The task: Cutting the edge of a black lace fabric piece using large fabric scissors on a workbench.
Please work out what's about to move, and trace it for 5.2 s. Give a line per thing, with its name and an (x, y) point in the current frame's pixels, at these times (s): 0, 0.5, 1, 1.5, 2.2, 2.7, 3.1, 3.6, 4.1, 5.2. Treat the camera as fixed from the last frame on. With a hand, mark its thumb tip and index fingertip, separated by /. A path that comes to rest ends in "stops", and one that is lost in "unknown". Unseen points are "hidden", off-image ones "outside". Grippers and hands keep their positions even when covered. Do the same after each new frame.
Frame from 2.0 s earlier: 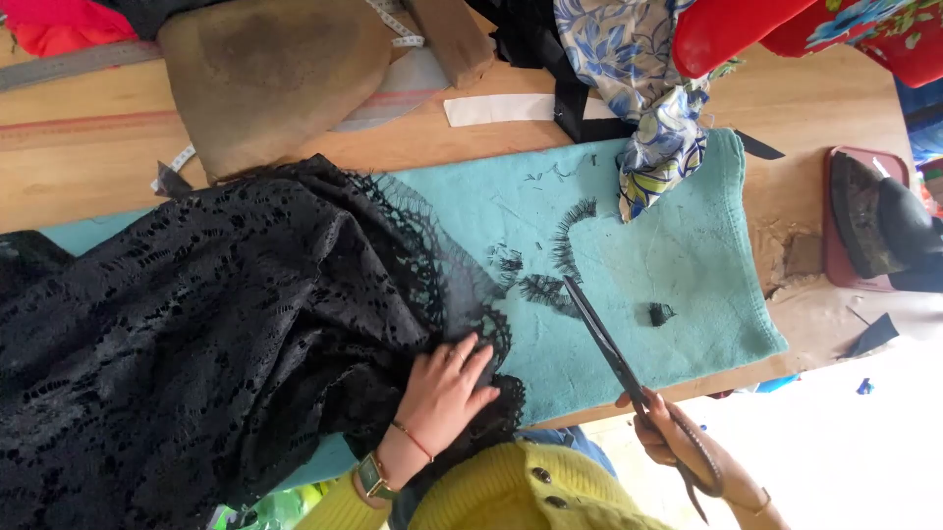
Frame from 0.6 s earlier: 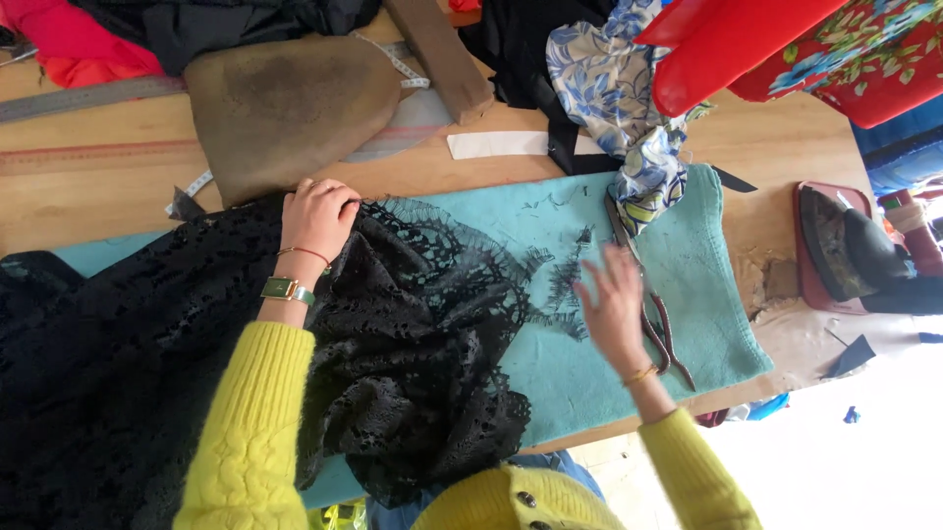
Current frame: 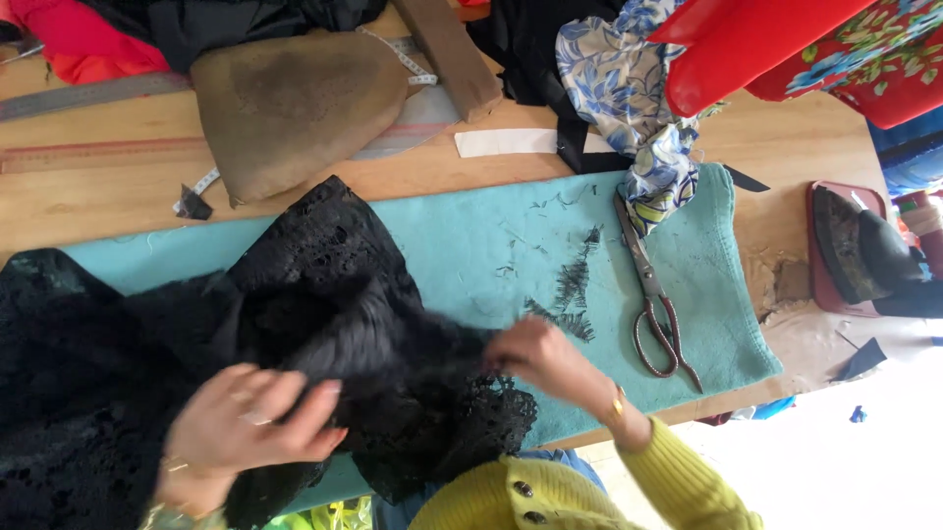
black lace fabric: (236, 361) (224, 405) (259, 371) (272, 323) (285, 318) (308, 319) (304, 330) (339, 331) (399, 335) (462, 261)
large fabric scissors: (650, 286) (650, 286) (650, 286) (650, 286) (650, 286) (650, 286) (650, 286) (653, 284) (656, 290) (668, 448)
left hand: (344, 437)/(332, 393) (84, 412)/(77, 385) (319, 175)/(264, 133) (370, 143)/(362, 134) (519, 378)/(527, 366) (543, 374)/(545, 378) (561, 432)/(555, 439) (606, 428)/(591, 420) (573, 411)/(561, 391) (536, 393)/(523, 385)
right hand: (495, 355)/(487, 363) outside (525, 371)/(525, 377) (555, 342)/(553, 332) (579, 330)/(574, 319) (580, 306)/(575, 299) (575, 323)/(572, 315) (657, 335)/(670, 305) (673, 353)/(689, 318) (701, 483)/(640, 455)

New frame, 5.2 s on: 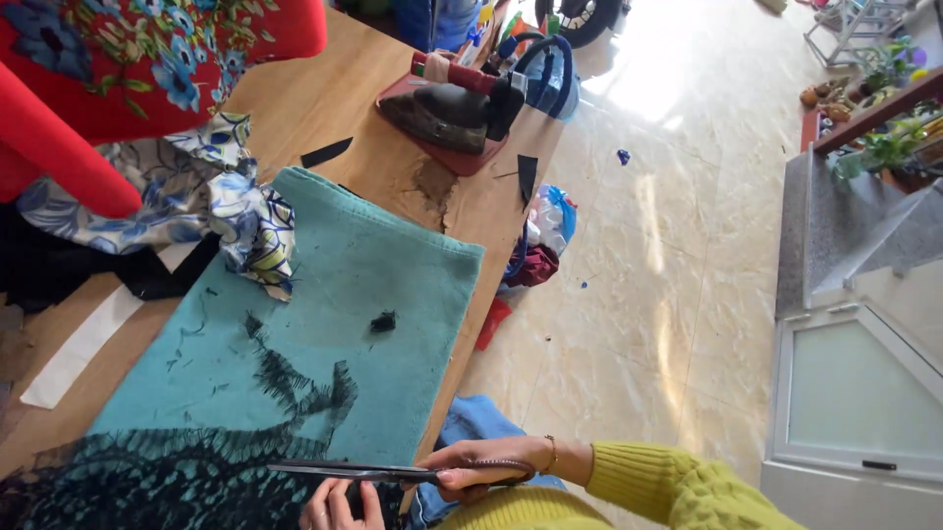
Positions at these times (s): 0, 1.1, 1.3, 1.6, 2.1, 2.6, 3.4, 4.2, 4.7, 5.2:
black lace fabric: (155, 486) outside outside outside outside outside outside outside outside outside
large fabric scissors: (405, 473) (441, 475) (428, 466) (414, 465) (387, 468) (386, 468) (384, 455) (383, 479) (393, 474) (399, 467)
left hand: (362, 478)/(349, 484) (330, 482)/(316, 486) (327, 484)/(322, 484) (327, 495)/(320, 492) (328, 493)/(324, 492) (327, 495)/(323, 496) (332, 490)/(327, 492) (329, 495)/(314, 497) (325, 499)/(308, 498) (338, 490)/(310, 497)
right hand: (443, 475)/(406, 492) (472, 485)/(442, 461) (453, 474)/(433, 452) (429, 463)/(422, 444) (396, 450)/(416, 476) (395, 439)/(426, 473) (398, 450)/(418, 464) (395, 465)/(424, 488) (404, 471)/(425, 484) (407, 460)/(419, 476)

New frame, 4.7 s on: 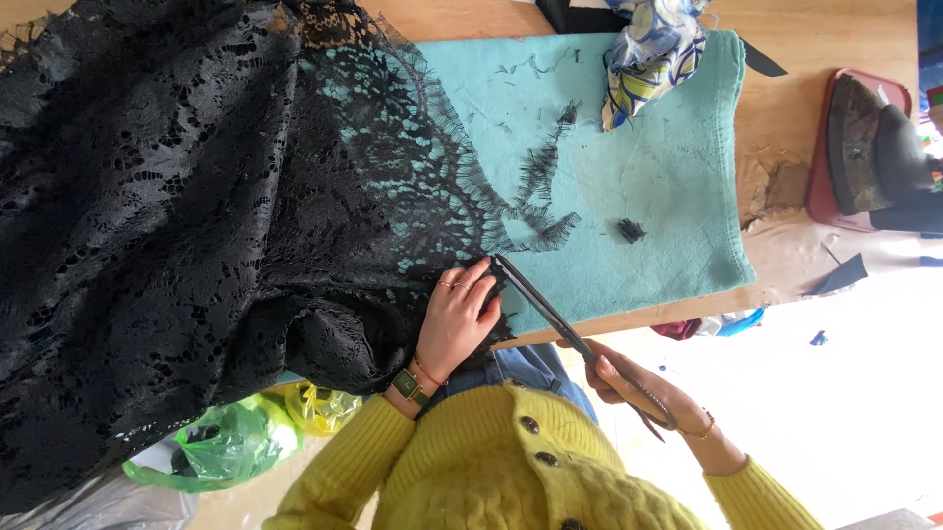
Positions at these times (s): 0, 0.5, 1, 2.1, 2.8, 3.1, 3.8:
black lace fabric: (221, 236) (224, 239) (230, 237) (214, 220) (230, 188) (226, 179) (223, 173)
large fabric scissors: (584, 347) (581, 346) (617, 335) (552, 371) (489, 405) (487, 397) (484, 397)
left hand: (495, 295)/(493, 282) (505, 299)/(492, 282) (517, 348)/(492, 314) (480, 320)/(487, 313) (472, 317)/(475, 309) stops
right hand: (594, 355)/(569, 372) (591, 349)/(563, 361) (641, 347)/(587, 329) (582, 397)/(530, 368) (494, 428)/(473, 391) (481, 424)/(473, 383) (482, 418)/(467, 386)

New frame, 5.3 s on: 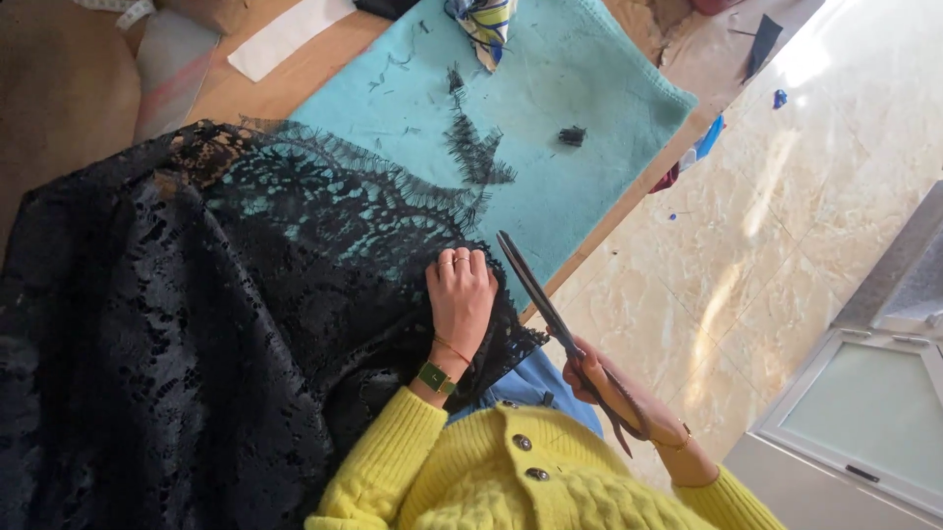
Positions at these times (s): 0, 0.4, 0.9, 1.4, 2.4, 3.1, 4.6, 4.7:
black lace fabric: (228, 324) (217, 334) (209, 342) (206, 341) (213, 350) (213, 353) (198, 338) (199, 339)
large fabric scissors: (566, 339) (543, 310) (551, 325) (532, 312) (541, 297) (542, 322) (513, 325) (514, 327)
right hand: (587, 359)/(543, 336) (560, 309)/(535, 330) (572, 333)/(538, 346) (537, 322)/(521, 310) (567, 299)/(520, 298) (569, 339)/(524, 325) (509, 345)/(506, 332) (510, 350)/(505, 335)

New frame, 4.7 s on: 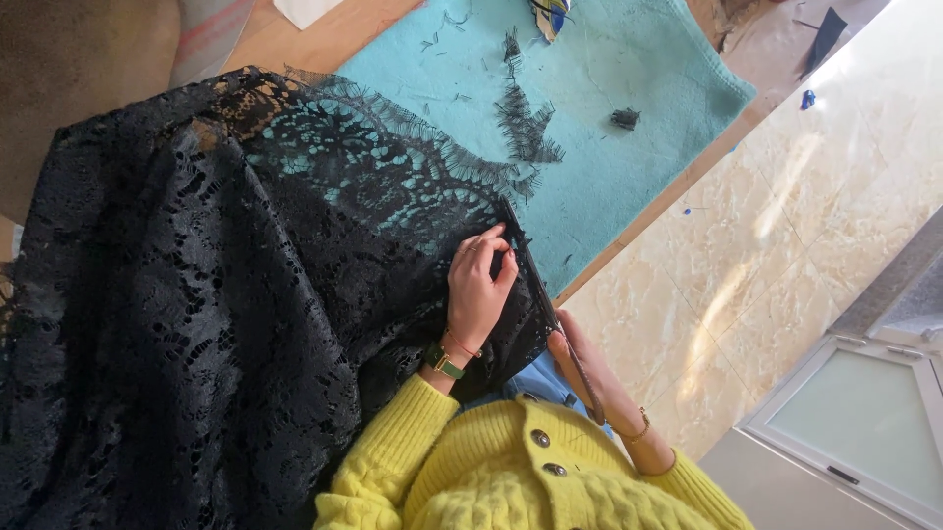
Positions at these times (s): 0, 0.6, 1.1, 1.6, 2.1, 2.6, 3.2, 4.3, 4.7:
black lace fabric: (236, 302) (238, 306) (244, 310) (255, 316) (255, 314) (249, 324) stops
large fabric scissors: (550, 312) (563, 301) (572, 291) (580, 264) (602, 240) (608, 223) (611, 202) (605, 198) (604, 188)
right hand: (547, 336)/(538, 320) (578, 308)/(553, 320) (584, 295)/(565, 314) (598, 268)/(576, 290) (618, 245)/(590, 257) (626, 231)/(601, 244) (629, 217)/(603, 217) (622, 208)/(605, 210) (618, 203)/(601, 202)

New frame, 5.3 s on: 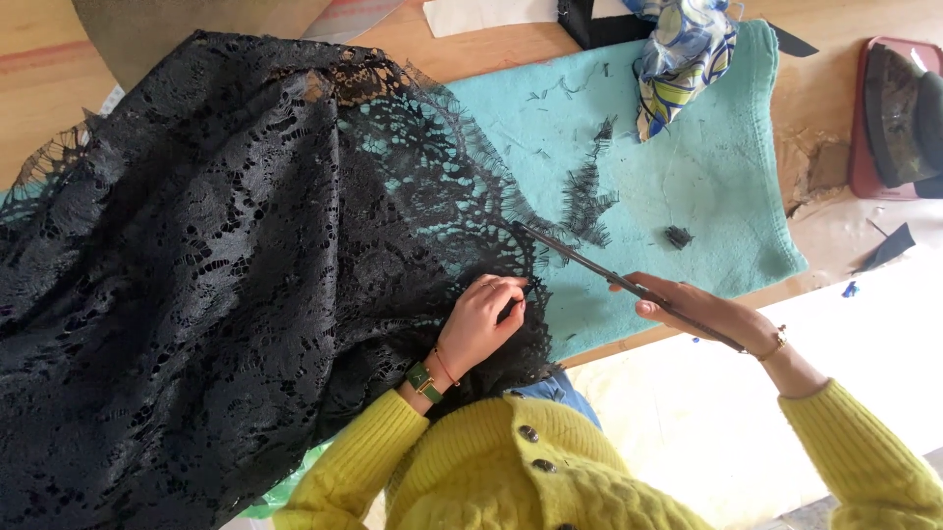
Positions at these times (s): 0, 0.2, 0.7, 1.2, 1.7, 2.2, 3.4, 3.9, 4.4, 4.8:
black lace fabric: (265, 265) (265, 266) (262, 267) (263, 265) (259, 274) (255, 273) (251, 225) (251, 220) (248, 214) (247, 213)
large fabric scissors: (626, 284) (626, 281) (618, 281) (616, 276) (608, 302) (558, 331) (481, 314) (484, 316) (499, 311) (503, 302)
left hand: (524, 303)/(521, 300) (523, 303)/(520, 300) (523, 302)/(520, 301) (523, 303)/(519, 301) (510, 299)/(513, 297) (428, 265)/(428, 265) (409, 249)/(407, 253) stops
right hand: (631, 300)/(616, 298) (634, 295)/(617, 292) (634, 297)/(614, 306) (624, 297)/(607, 285) (628, 301)/(605, 329) (575, 353)/(556, 338) (489, 329)/(458, 328) (498, 331)/(473, 316) (519, 325)/(476, 321) (516, 311)/(484, 317)

